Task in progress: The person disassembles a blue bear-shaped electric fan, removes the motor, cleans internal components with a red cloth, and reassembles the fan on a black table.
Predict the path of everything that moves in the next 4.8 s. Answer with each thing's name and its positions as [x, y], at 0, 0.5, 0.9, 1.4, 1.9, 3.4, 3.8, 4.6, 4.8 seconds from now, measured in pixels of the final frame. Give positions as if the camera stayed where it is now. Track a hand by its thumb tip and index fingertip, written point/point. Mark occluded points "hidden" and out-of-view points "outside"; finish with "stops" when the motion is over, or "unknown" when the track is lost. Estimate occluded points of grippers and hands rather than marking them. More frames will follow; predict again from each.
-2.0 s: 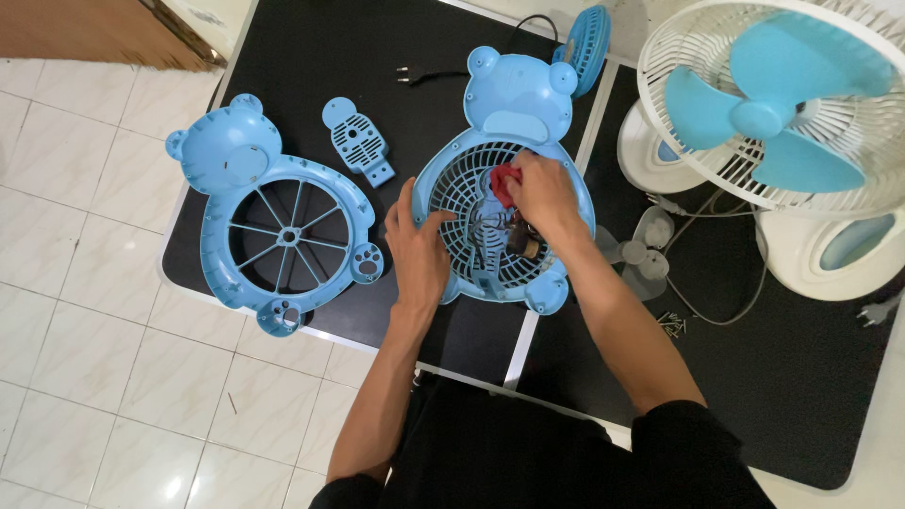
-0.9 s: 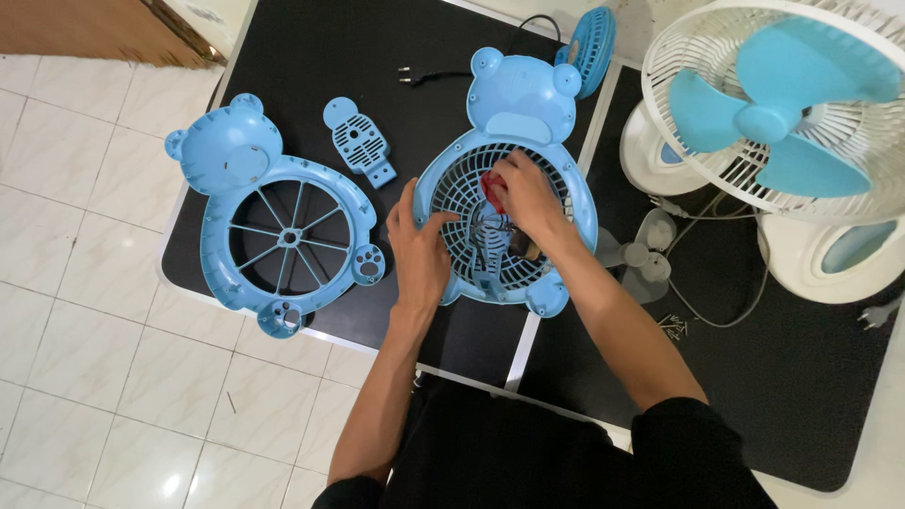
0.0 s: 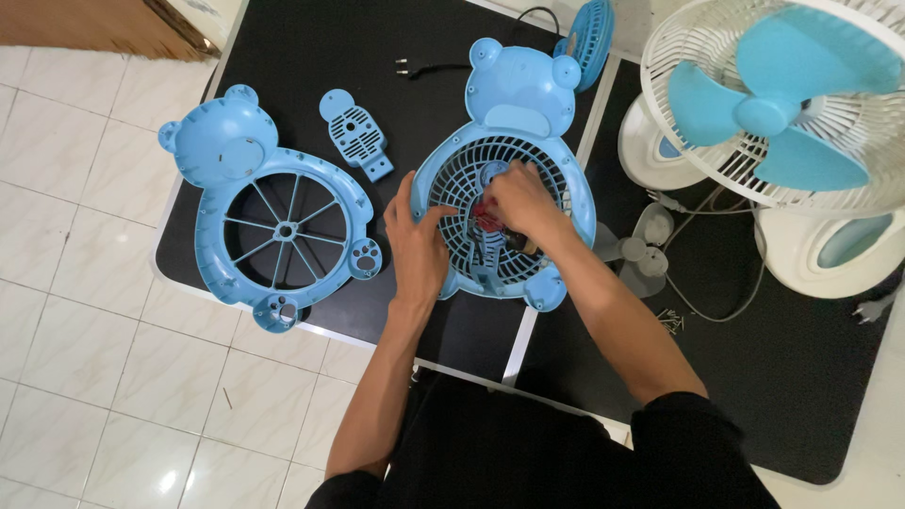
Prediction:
red cloth: [486, 215] [498, 179] [475, 245] [482, 232] [480, 235] [477, 225] [478, 229] [479, 242] [478, 231]
right hand: [491, 217]/[490, 212] [514, 185]/[517, 177] [488, 258]/[479, 247] [495, 237]/[487, 219] [493, 235]/[484, 222] [495, 228]/[482, 212] [493, 239]/[482, 235] [493, 245]/[489, 242] [491, 236]/[486, 234]

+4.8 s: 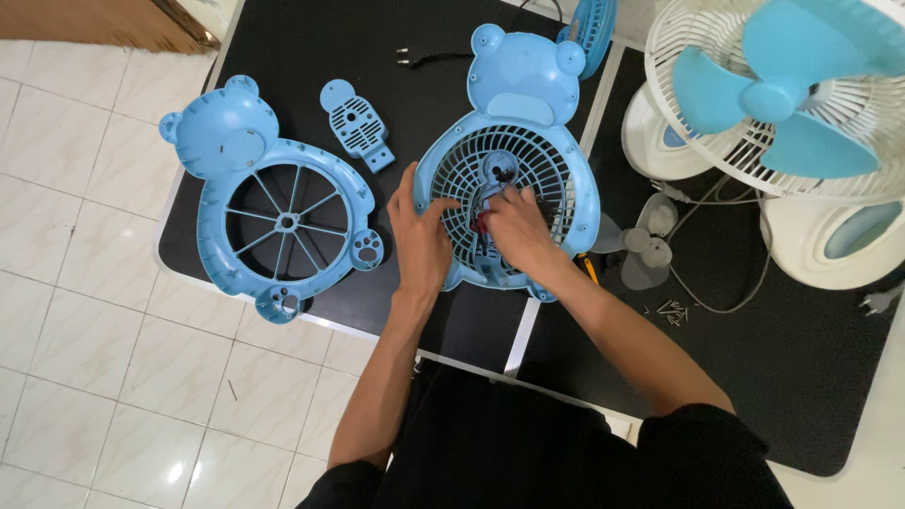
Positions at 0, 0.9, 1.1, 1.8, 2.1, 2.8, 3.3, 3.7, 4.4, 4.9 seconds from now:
red cloth: [481, 222] [481, 213] [481, 208] [492, 204] [489, 200] [483, 219] [481, 229] [488, 239] [476, 247] [481, 260]
right hand: [494, 227]/[488, 226] [495, 230]/[488, 216] [504, 221]/[488, 205] [500, 215]/[493, 196] [497, 230]/[485, 205] [501, 233]/[492, 231] [502, 249]/[495, 246] [487, 245]/[484, 235] [484, 262]/[486, 255] [487, 269]/[486, 263]

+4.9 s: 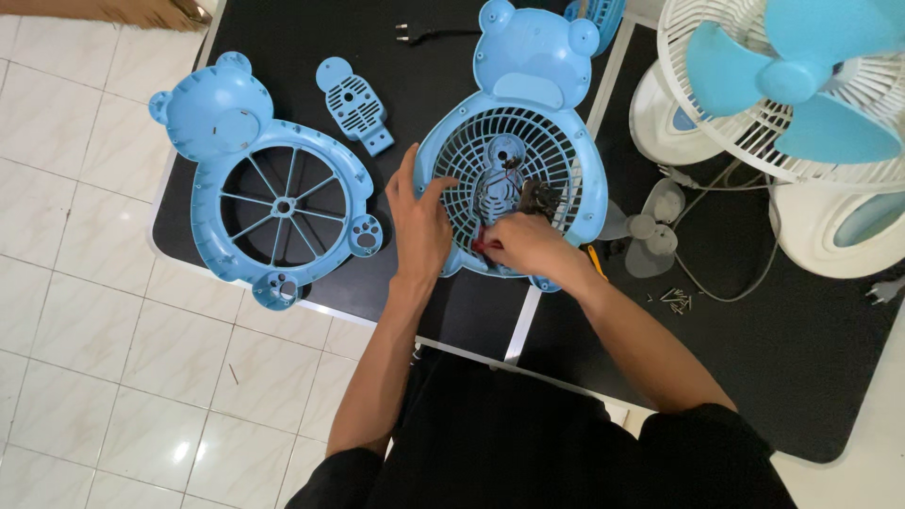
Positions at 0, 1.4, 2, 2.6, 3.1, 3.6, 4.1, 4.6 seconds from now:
red cloth: [482, 243] [487, 196] [494, 198] [467, 192] [486, 198] [497, 193] [497, 194] [512, 206]
left hand: [435, 205]/[454, 184] [435, 205]/[453, 185] [433, 207]/[453, 184] [434, 206]/[451, 185] [455, 208]/[471, 191] [466, 205]/[476, 183] [475, 215]/[485, 200] [485, 207]/[494, 199]
right hand: [488, 252]/[487, 246] [494, 206]/[501, 207] [505, 230]/[501, 223] [478, 200]/[470, 189] [494, 197]/[491, 192] [508, 206]/[504, 198] [510, 208]/[507, 195] [533, 202]/[526, 189]

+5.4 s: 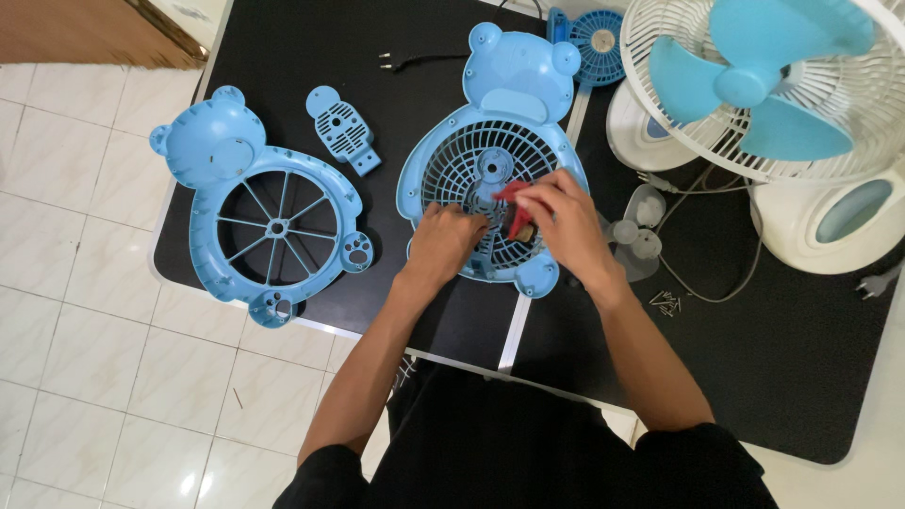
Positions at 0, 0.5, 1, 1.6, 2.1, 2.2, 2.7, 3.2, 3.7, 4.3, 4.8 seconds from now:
red cloth: [516, 204] [520, 194] [489, 163] [482, 192] [494, 164] [505, 151] [533, 185] [526, 195] [528, 188] [524, 190] [525, 206]
left hand: [487, 230]/[482, 230] [482, 228]/[488, 219] [478, 234]/[493, 226] [479, 234]/[486, 227] [482, 230]/[479, 229] [487, 230]/[479, 230] [476, 230]/[482, 219] [478, 230]/[490, 209] [500, 208]/[504, 201] [499, 209]/[505, 197] [506, 210]/[505, 200]
right hand: [519, 206]/[518, 198] [525, 190]/[528, 179] [497, 181]/[488, 171] [495, 195]/[483, 193] [498, 165]/[491, 155] [510, 151]/[503, 138] [535, 189]/[527, 172] [523, 211]/[520, 195] [539, 195]/[541, 181] [528, 199]/[532, 183] [527, 216]/[527, 199]

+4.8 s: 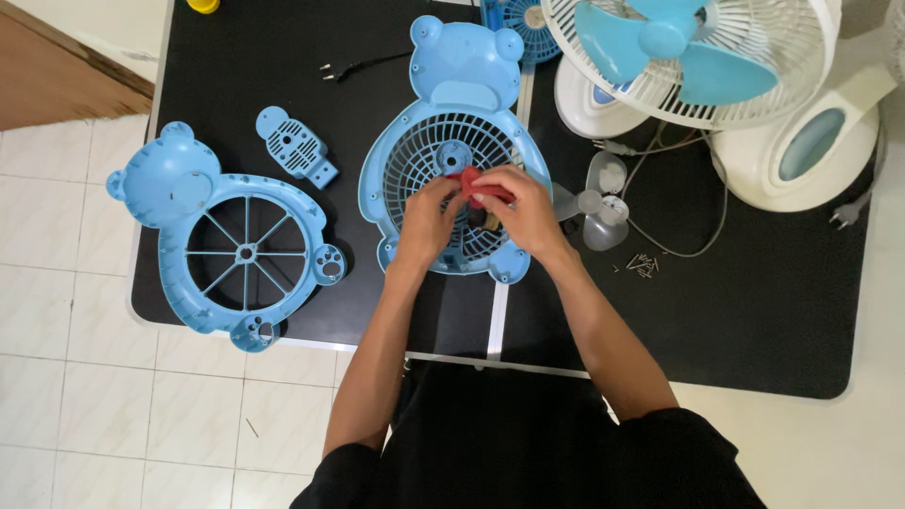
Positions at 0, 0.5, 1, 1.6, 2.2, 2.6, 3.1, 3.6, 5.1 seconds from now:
red cloth: [479, 188] [615, 185] [595, 254] [586, 248] [604, 255] [621, 251] [636, 246] [586, 267] [556, 258]
small black fan part: hidden hidden hidden hidden [559, 266] [561, 267] [578, 274] [564, 258] [538, 254]
left hand: [463, 196]/[461, 186] [453, 185]/[454, 183] [461, 181]/[463, 175] [539, 272]/[557, 255] [527, 246]/[535, 224] [561, 278]/[563, 263] [576, 273]/[583, 265] [564, 254]/[570, 250] [535, 249]/[537, 256]
right hand: [483, 198]/[480, 181] [631, 176]/[626, 165] [584, 238]/[598, 230] [574, 244]/[591, 230] [607, 244]/[603, 231] [618, 244]/[622, 229] [632, 245]/[646, 230] [570, 264]/[580, 248] [544, 261]/[550, 242]

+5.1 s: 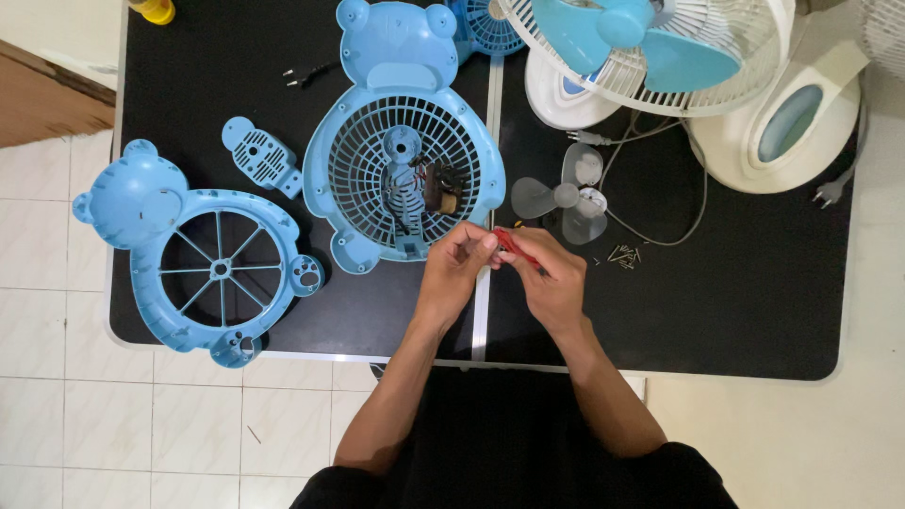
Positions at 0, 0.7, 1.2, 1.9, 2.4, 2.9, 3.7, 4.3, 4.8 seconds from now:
red cloth: [512, 247] [501, 252] [516, 237] [528, 242] [538, 246] [545, 248] [541, 243] [550, 245] [550, 234]
small black fan part: [498, 245] [488, 252] [497, 242] [514, 243] [520, 241] [518, 240] [519, 241] [522, 248] [515, 241]
left hand: [493, 239]/[497, 247] [485, 247]/[490, 240] [493, 247]/[497, 231] [507, 243]/[512, 229] [515, 247]/[520, 232] [513, 245]/[518, 229] [513, 246]/[521, 233] [517, 244]/[526, 239] [503, 237]/[512, 232]
right hand: [500, 251]/[504, 232] [491, 261]/[499, 243] [515, 245]/[516, 225] [528, 242]/[525, 223] [537, 241]/[538, 236] [536, 238]/[535, 229] [533, 249]/[530, 228] [544, 248]/[542, 224] [555, 235]/[547, 208]

